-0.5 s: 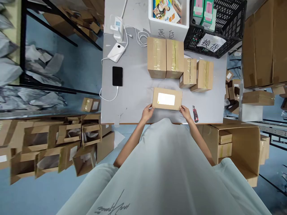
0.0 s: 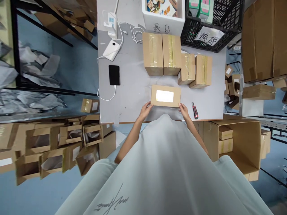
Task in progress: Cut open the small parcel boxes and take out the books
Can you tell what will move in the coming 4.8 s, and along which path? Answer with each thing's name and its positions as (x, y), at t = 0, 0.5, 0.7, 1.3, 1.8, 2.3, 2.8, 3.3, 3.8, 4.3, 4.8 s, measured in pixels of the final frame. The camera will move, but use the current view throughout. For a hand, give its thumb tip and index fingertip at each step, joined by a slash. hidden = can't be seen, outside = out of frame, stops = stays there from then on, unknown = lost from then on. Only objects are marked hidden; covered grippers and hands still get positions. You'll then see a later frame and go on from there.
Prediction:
long cardboard box with white label: (165, 96) (163, 101) (163, 103) (163, 104) (164, 105) (163, 103) (162, 106) (163, 104) (166, 108) stops
left hand: (152, 104)/(153, 102) (150, 108)/(149, 105) (148, 104)/(147, 102) (145, 105)/(147, 104) (147, 111)/(149, 107) (149, 114)/(149, 108) (150, 114)/(148, 110) (147, 113)/(150, 111) (149, 110)/(151, 107) (148, 110)/(151, 109) (149, 110)/(152, 110)
right hand: (179, 103)/(177, 103) (181, 105)/(179, 104) (180, 104)/(178, 104) (179, 106)/(178, 105) (179, 109)/(179, 108) (176, 111)/(175, 106) (177, 112)/(175, 107) (177, 113)/(176, 107) (179, 111)/(179, 104) (178, 117)/(180, 108) (178, 110)/(179, 105)

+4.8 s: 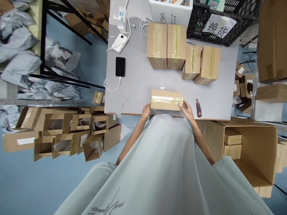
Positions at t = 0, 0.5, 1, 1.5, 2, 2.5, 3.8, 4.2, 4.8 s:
long cardboard box with white label: (167, 100) (174, 101) (175, 100) (169, 99) (171, 103) (171, 103) (166, 91) (161, 91) (178, 90)
left hand: (150, 103)/(153, 103) (158, 101)/(160, 102) (165, 102)/(164, 98) (160, 103)/(157, 99) (154, 94)/(156, 95) (160, 92)/(159, 88) (151, 95)/(152, 96) (155, 104)/(154, 99) (170, 100)/(173, 97)
right hand: (179, 105)/(182, 100) (191, 102)/(192, 100) (185, 101)/(185, 96) (181, 97)/(178, 92) (182, 110)/(182, 102) (182, 113)/(182, 105) unknown

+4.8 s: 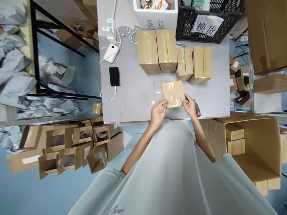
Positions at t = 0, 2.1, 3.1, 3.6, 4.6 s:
long cardboard box with white label: (173, 94) (159, 97) (159, 104) stops
small taped cardboard box: (185, 62) (185, 62) (185, 62) (185, 62) (182, 54)
left hand: (166, 104)/(169, 101) (151, 103)/(152, 101) (147, 107)/(147, 101) (164, 86)/(163, 79) (177, 69)/(181, 67)
right hand: (181, 98)/(182, 92) (176, 98)/(178, 100) (173, 103)/(174, 107) unknown

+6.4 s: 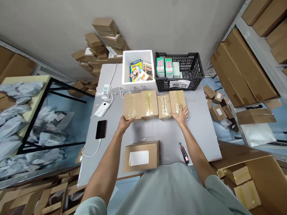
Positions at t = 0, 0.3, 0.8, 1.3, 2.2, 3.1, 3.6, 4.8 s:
long cardboard box with white label: (141, 156) (141, 156) (141, 156) (144, 157) (141, 164) (134, 166) (134, 165) (136, 164)
large taped cardboard box: (132, 106) (143, 105) (148, 103) stops
large taped cardboard box: (149, 104) (159, 104) (164, 102) stops
small taped cardboard box: (164, 106) (174, 106) (178, 105) stops
medium taped cardboard box: (178, 102) (187, 104) (192, 100) stops
red and black utility knife: (184, 153) (184, 153) (184, 153) (185, 150) (158, 157) (131, 169) (122, 172) (128, 174)
left hand: (136, 117)/(130, 115) (144, 116)/(138, 113) (150, 112)/(142, 110) (133, 148)/(128, 147) (131, 161)/(131, 154) (132, 168)/(130, 155) (130, 169)/(132, 157) (130, 168)/(133, 156)
right hand: (172, 113)/(182, 105) (181, 114)/(190, 107) (185, 110)/(196, 105) (185, 152)/(189, 147) (162, 153)/(165, 151) (142, 167)/(144, 158) (139, 165)/(136, 162) (146, 168)/(144, 163)

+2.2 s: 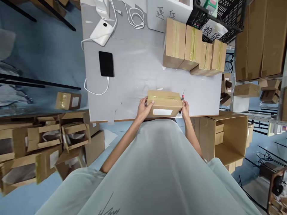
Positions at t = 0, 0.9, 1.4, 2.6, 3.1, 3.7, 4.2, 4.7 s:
long cardboard box with white label: (164, 104) (163, 103) (163, 102) (165, 101) (165, 100) (166, 101) (158, 102) (174, 102)
red and black utility knife: (182, 100) (168, 101) (157, 102) (170, 102) (157, 102) (187, 101) (188, 99) (194, 97)
left hand: (153, 101)/(149, 96) (154, 107)/(150, 96) (154, 107)/(153, 98) (154, 106)/(153, 98) (154, 105)/(153, 97) (154, 105)/(152, 98) (139, 103)/(135, 99) (156, 104)/(155, 99)
right hand: (182, 100)/(181, 101) (171, 104)/(170, 99) (167, 103)/(160, 101) (178, 104)/(172, 101) (163, 104)/(159, 103) (190, 103)/(185, 103) (183, 102)/(184, 103) (187, 100)/(190, 104)

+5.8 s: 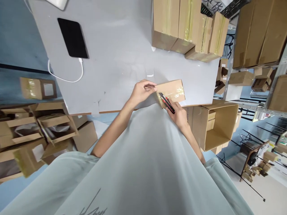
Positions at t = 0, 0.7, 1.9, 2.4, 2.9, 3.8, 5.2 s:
red and black utility knife: (167, 103) (164, 102) (165, 109) (185, 92) (185, 92) (189, 98) (184, 106)
left hand: (156, 89)/(156, 86) (158, 89)/(156, 86) (158, 87)/(157, 85) (143, 88)/(141, 88) (163, 91)/(159, 89) (185, 91)/(184, 86) (184, 93)/(184, 87)
right hand: (167, 108)/(167, 99) (167, 111)/(162, 98) (169, 119)/(167, 108) (181, 96)/(184, 94) (183, 95)/(184, 97) (188, 100)/(188, 96) (183, 114)/(185, 105)

